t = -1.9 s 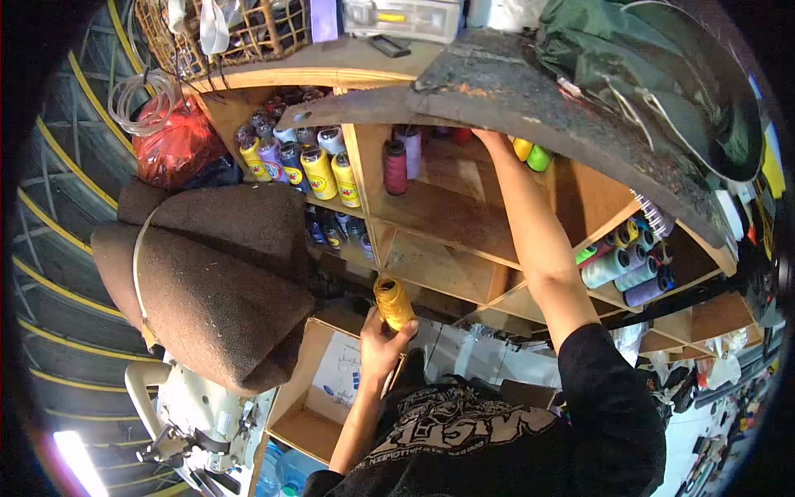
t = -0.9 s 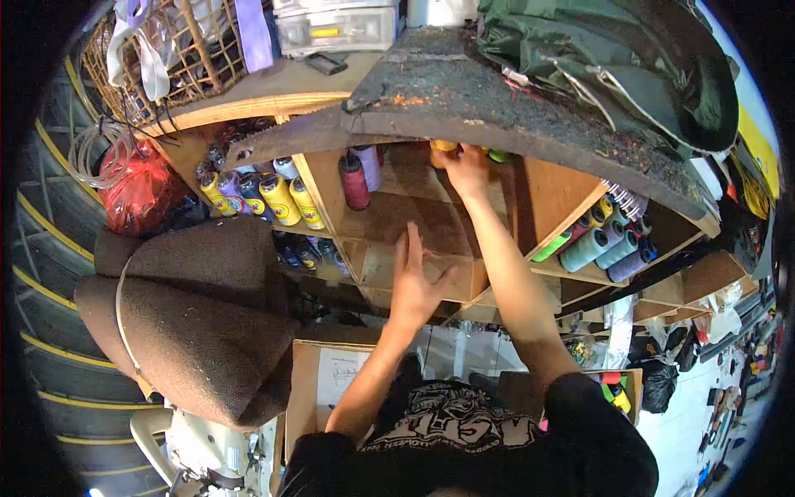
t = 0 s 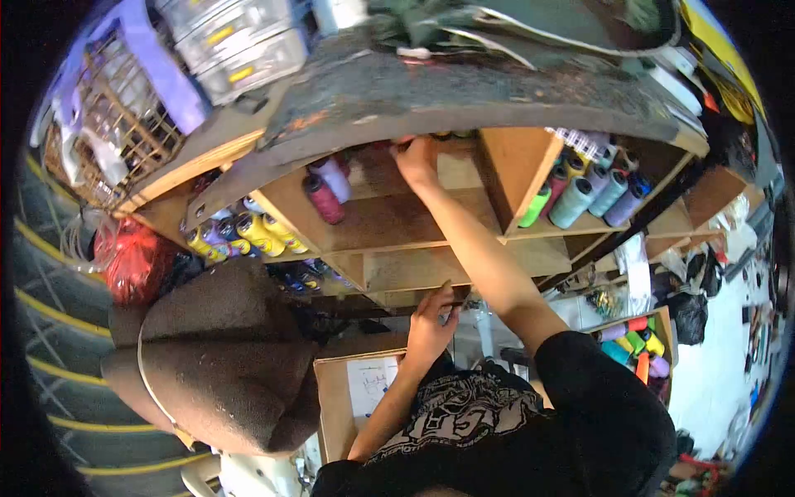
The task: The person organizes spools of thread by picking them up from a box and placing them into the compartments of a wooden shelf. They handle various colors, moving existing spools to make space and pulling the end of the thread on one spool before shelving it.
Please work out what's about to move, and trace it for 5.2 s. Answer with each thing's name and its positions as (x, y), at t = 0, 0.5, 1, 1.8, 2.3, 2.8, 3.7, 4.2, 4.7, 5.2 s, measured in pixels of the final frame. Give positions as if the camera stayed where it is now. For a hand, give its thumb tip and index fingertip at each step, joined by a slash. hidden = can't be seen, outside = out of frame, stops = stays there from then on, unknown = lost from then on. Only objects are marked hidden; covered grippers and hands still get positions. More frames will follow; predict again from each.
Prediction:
teal green thread spool: hidden hidden (611, 351) (556, 340) (453, 253) (382, 304) (381, 280) (379, 147) (377, 142) (379, 140)
lavender thread spool: hidden (590, 363) (590, 363) (590, 360) (615, 332) (374, 143) (358, 149) stops
left hand: (457, 312)/(451, 284) (536, 343)/(535, 339) (569, 350)/(572, 344) (580, 346)/(581, 317) (473, 265)/(456, 245) (393, 318)/(372, 300) (390, 291)/(369, 273) (404, 290)/(363, 263) (399, 307)/(374, 284) (413, 312)/(397, 289)
right hand: (396, 144)/(403, 145) (608, 335)/(613, 330) (614, 364)/(629, 350) (589, 356)/(595, 360) (616, 358)/(608, 330) (366, 160)/(384, 136) (399, 283)/(379, 255) (370, 161)/(393, 131) (375, 158)/(387, 131) (383, 168)/(397, 139)

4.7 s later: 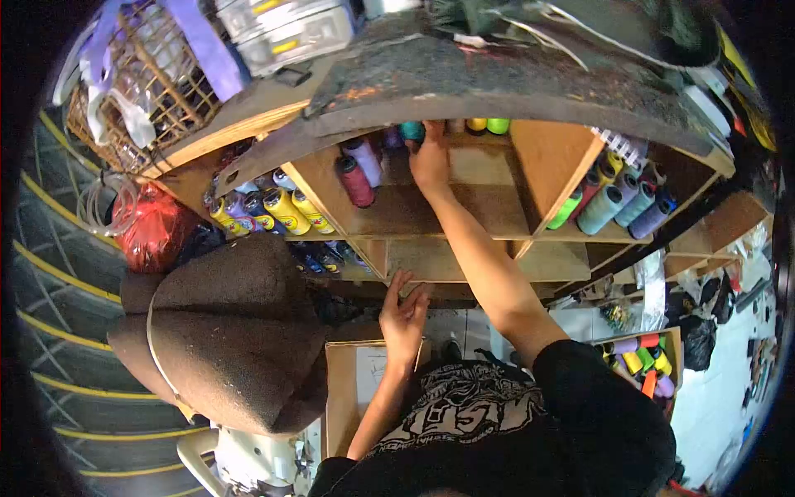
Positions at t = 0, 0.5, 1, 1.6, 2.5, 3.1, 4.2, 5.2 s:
lavender thread spool: (622, 346) (622, 346) (622, 346) (615, 351) (578, 332) (467, 267) (424, 282) (470, 133)
pink thread spool: hidden hidden (627, 378) (627, 378) (615, 380) (573, 328) (441, 132) (441, 132)
left hand: (422, 297)/(398, 271) (435, 304)/(421, 279) (502, 298)/(506, 289) (585, 345)/(590, 340) (568, 323)/(565, 298) (443, 245)/(409, 223) (406, 267)/(382, 248) (440, 227)/(420, 197)
right hand: (409, 146)/(424, 121) (416, 157)/(432, 129) (561, 338)/(556, 323) (627, 353)/(633, 353) (616, 390)/(627, 374) (587, 345)/(566, 311) (434, 141)/(451, 120) (462, 130)/(483, 116)

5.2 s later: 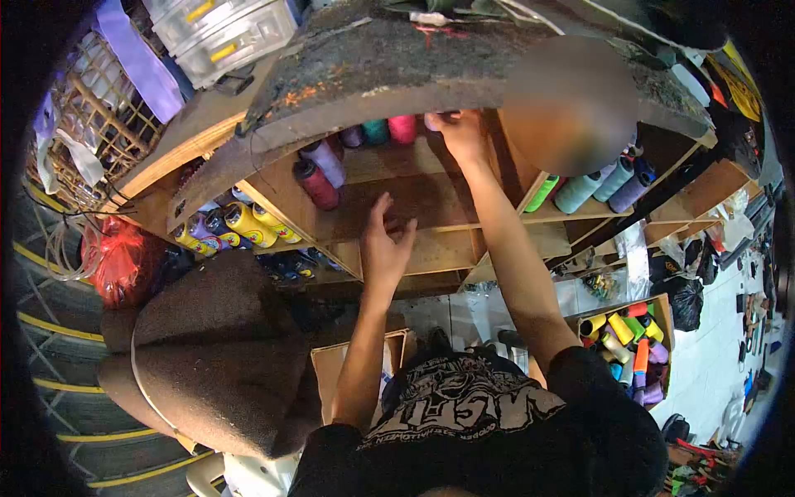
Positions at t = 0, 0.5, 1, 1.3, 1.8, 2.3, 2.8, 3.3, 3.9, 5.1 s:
yellow thread spool: (620, 328) (620, 328) (620, 328) (620, 328) (620, 324) (593, 332) (558, 305) (460, 129) (470, 114) (471, 114)
yellow thread spool with blue core: (652, 331) (652, 331) (652, 331) (652, 331) (652, 331) (652, 331) (655, 325) (604, 310) (568, 320) (455, 119)
left hand: (411, 222)/(387, 193) (405, 220)/(386, 194) (405, 220)/(387, 196) (481, 278)/(488, 270) (570, 311)/(576, 306) (600, 330)/(599, 326) (570, 307)/(557, 286) (471, 132)/(446, 112) (477, 116)/(464, 101) (460, 123)/(433, 106)
right hand: (425, 117)/(446, 100) (423, 121)/(431, 102) (430, 130)/(437, 118) (519, 293)/(517, 280) (621, 337)/(629, 329) (632, 341)/(633, 333) (655, 323)/(665, 307) (612, 316)/(619, 291) (573, 329)/(582, 303) (600, 320)/(606, 304)

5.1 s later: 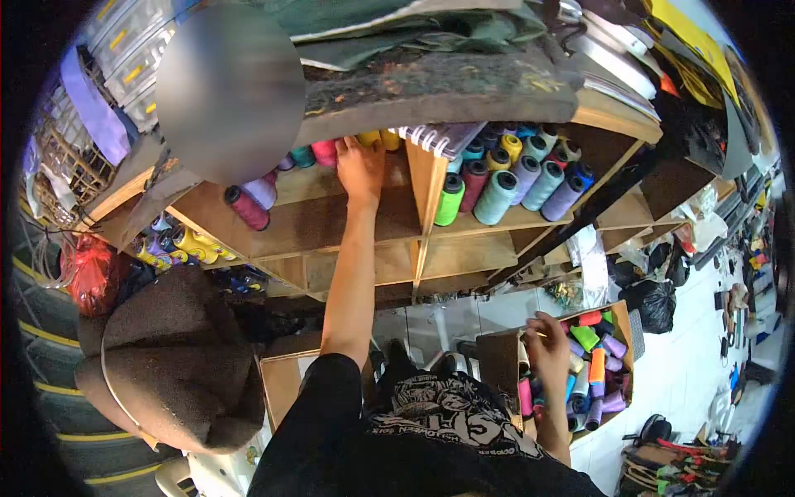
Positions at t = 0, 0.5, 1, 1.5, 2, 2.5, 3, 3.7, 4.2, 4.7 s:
yellow thread spool with blue core: (368, 139) (359, 124) (360, 126) stops
cream thread spool: (521, 355) (521, 355) (521, 350) (516, 354) (323, 229) (294, 311) (287, 329) (309, 208) (302, 156) (301, 157)
pink thread spool: (525, 396) (525, 396) (525, 396) (525, 396) (532, 383) (300, 226) (274, 168) stops
left hand: (379, 142)/(352, 127) (368, 144)/(352, 140) (455, 292)/(456, 287) (519, 361)/(521, 356) (342, 245)/(324, 226) (305, 322)/(285, 303) (298, 338)/(280, 323) (312, 292)/(275, 268) (315, 316)/(286, 294) (397, 320)/(400, 305)
right hand: (530, 333)/(537, 316) (562, 352)/(570, 345) (522, 355)/(527, 364) (543, 373)/(546, 363) (536, 376)/(536, 360) (306, 211)/(301, 181) (265, 152)/(263, 132) (317, 244)/(323, 219) (309, 182)/(309, 170) (427, 325)/(424, 316)

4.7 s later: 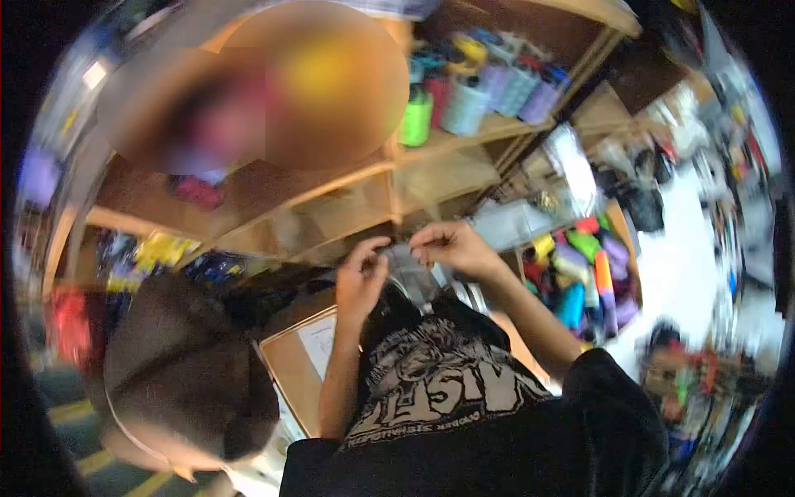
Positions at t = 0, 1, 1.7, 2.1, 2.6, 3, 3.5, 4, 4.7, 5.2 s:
cream thread spool with green core: hidden (576, 262) (581, 264) (563, 271) (508, 245) (334, 287) (314, 300) (308, 288) (292, 111) (282, 88)
lavender thread spool: (612, 321) (612, 321) (612, 321) (610, 316) (596, 249) (317, 165) (257, 106) stops
left hand: (384, 259)/(383, 242) (559, 283)/(561, 279) (559, 268)/(555, 267) (559, 266)/(556, 263) (506, 246)/(502, 235) (336, 283)/(331, 273) (314, 296)/(312, 288) (312, 286)/(306, 276) (304, 220)/(243, 195) (314, 253)/(275, 233)
right hand: (419, 256)/(413, 247) (580, 277)/(586, 266) (573, 282)/(583, 272) (605, 321)/(612, 330) (598, 272)/(590, 246) (330, 189)/(339, 167) (254, 121)/(269, 99) (270, 145)/(277, 116) (294, 143)/(303, 118) (292, 107)/(298, 91)

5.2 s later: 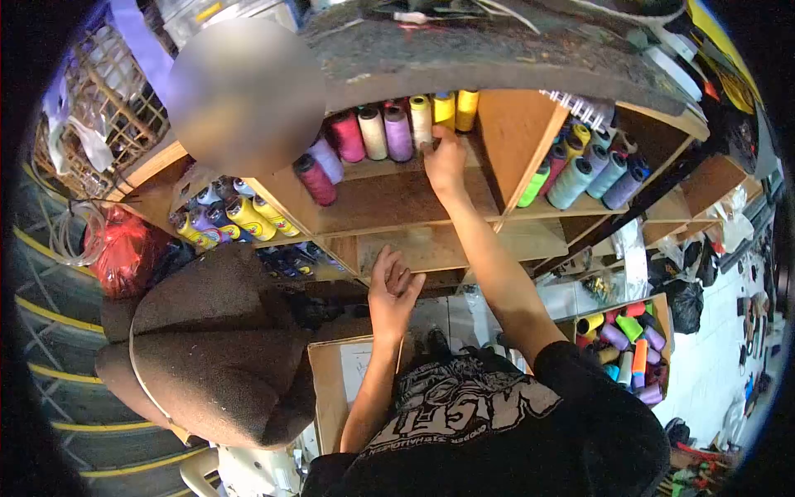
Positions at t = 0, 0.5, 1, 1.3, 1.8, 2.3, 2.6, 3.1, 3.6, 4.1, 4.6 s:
yellow thread spool with black core: (589, 323) (589, 323) (589, 323) (584, 323) (591, 347) (552, 304) (464, 281) (403, 272) (382, 282) (340, 186) (344, 182)
teal blue thread spool with red core: (606, 380) (606, 380) (606, 380) (606, 380) (607, 381) (608, 331) (497, 232) (378, 163) (348, 150) (351, 156) (351, 156)
left hand: (421, 277)/(387, 248) (449, 288)/(448, 271) (526, 310)/(527, 294) (561, 326)/(564, 314) (593, 344)/(591, 341) (548, 308)/(548, 293) (463, 287)/(455, 268) (403, 279)/(394, 263) (380, 288)/(375, 275) (351, 195)/(321, 182) (370, 190)/(332, 185)
right hand: (425, 142)/(434, 130) (476, 278)/(472, 273) (590, 322)/(587, 337) (591, 316)/(589, 325) (613, 370)/(616, 378) (613, 346)/(608, 314) (502, 257)/(500, 216) (374, 187)/(392, 156) (347, 171)/(364, 140) (398, 215)/(399, 191) (591, 301)/(587, 296)

